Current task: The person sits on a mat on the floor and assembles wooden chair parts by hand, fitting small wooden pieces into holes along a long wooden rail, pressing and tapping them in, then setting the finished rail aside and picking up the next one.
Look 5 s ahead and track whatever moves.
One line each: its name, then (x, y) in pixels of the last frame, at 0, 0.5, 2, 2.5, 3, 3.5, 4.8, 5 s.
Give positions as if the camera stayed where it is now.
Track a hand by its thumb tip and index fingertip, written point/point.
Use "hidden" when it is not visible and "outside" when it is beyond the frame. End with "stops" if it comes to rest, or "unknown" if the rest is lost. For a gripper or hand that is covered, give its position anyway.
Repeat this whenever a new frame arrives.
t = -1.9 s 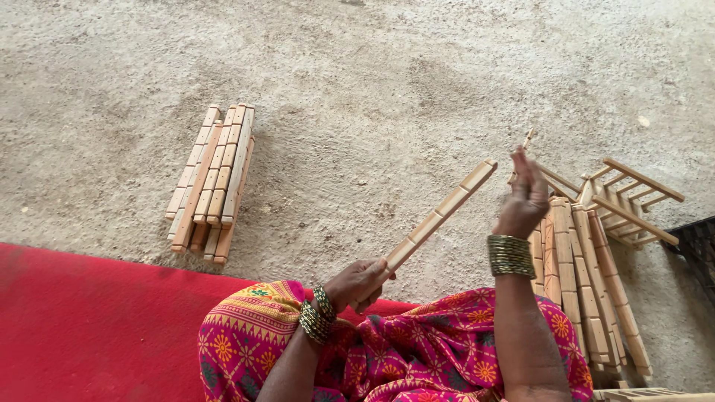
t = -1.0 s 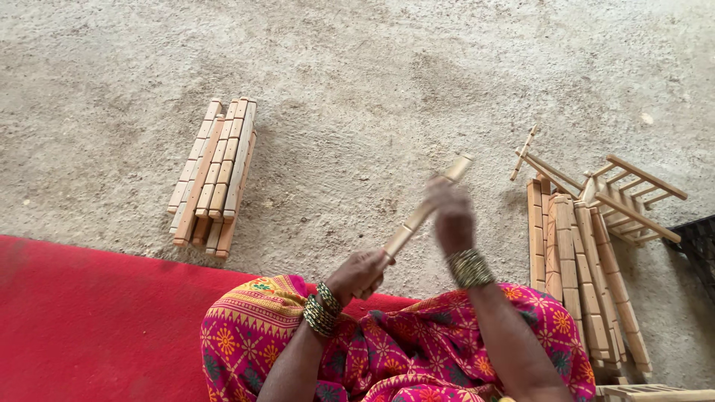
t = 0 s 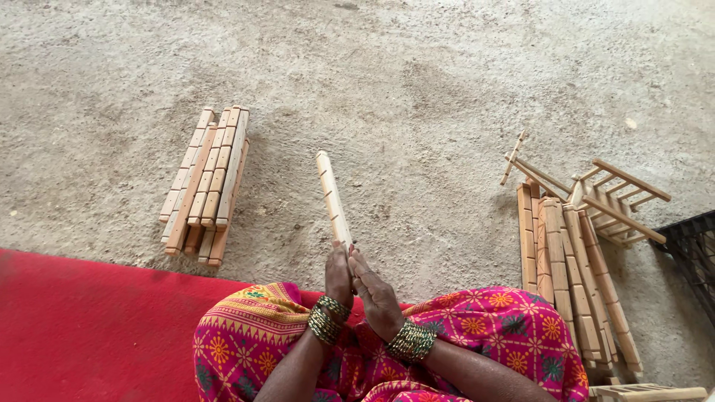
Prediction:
long grooved wooden rail: (338, 221) (401, 239) (390, 251) (374, 246) (351, 235) (347, 229) (351, 226) (363, 226)
small reddish-brown sandpaper piece: hidden hidden (385, 233) (374, 229) (354, 242) (359, 240) (350, 259) (356, 248)
left hand: (336, 244)/(354, 247) (399, 273)/(404, 267) (381, 267)/(391, 286) (366, 256)/(380, 272) (355, 247)/(369, 254) (366, 257)/(364, 246) (342, 245)/(365, 243) (349, 240)/(370, 252)
right hand: (357, 280)/(352, 257) (407, 226)/(416, 207) (408, 219)/(391, 223) (385, 227)/(380, 222) (367, 246)/(362, 241) (370, 245)/(364, 242) (366, 273)/(358, 261) (381, 247)/(380, 246)

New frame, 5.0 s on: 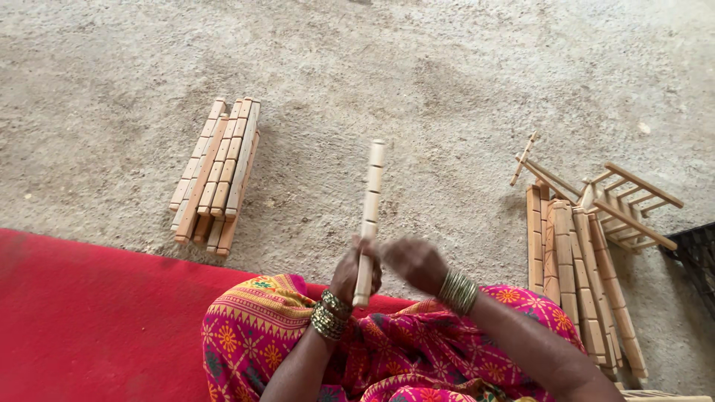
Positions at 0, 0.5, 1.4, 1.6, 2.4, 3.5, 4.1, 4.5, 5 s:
long grooved wooden rail: (370, 222) (384, 229) (379, 232) (397, 240) (379, 214) (357, 213) (403, 239) (410, 257) (380, 249)
small reddish-brown sandpaper piece: (362, 243) (379, 226) (366, 259) (402, 207) (374, 233) (362, 244) (415, 216) (451, 190) (384, 218)
left hand: (355, 236)/(376, 248) (365, 244)/(385, 265) (386, 265)/(385, 263) (393, 278)/(393, 261) (380, 262)/(373, 236) (354, 226)/(360, 223) (403, 261)/(401, 250) (403, 290)/(399, 263) (385, 278)/(377, 247)
right hand: (387, 244)/(386, 242) (402, 230)/(404, 232) (383, 260)/(378, 255) (421, 208)/(421, 207) (387, 238)/(376, 230) (368, 268)/(366, 253) (415, 227)/(416, 216) (451, 204)/(450, 191) (403, 231)/(392, 214)

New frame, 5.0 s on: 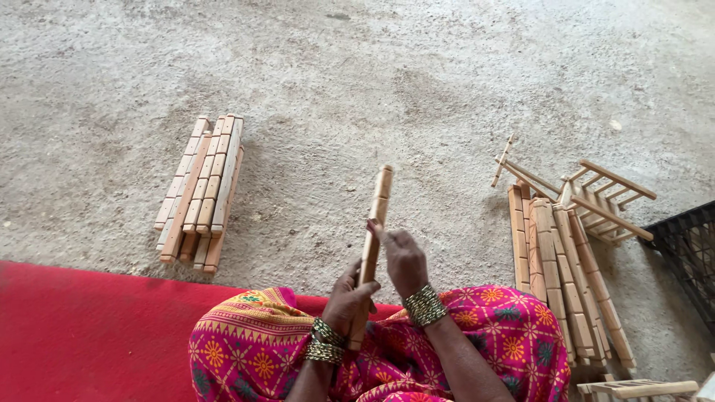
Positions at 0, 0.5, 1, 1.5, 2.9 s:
long grooved wooden rail: (370, 257) (397, 271) (397, 266) (392, 274) (369, 254)
small reddish-brown sandpaper piece: (372, 226) (441, 184) (447, 177) (428, 188) (362, 243)
left hand: (376, 285)/(367, 255) (391, 315)/(387, 273) (381, 291)/(387, 268) (386, 296)/(388, 273) (361, 274)/(365, 268)
right hand: (391, 237)/(380, 221) (449, 202)/(444, 183) (457, 192)/(454, 178) (439, 199)/(433, 189) (374, 247)/(371, 244)

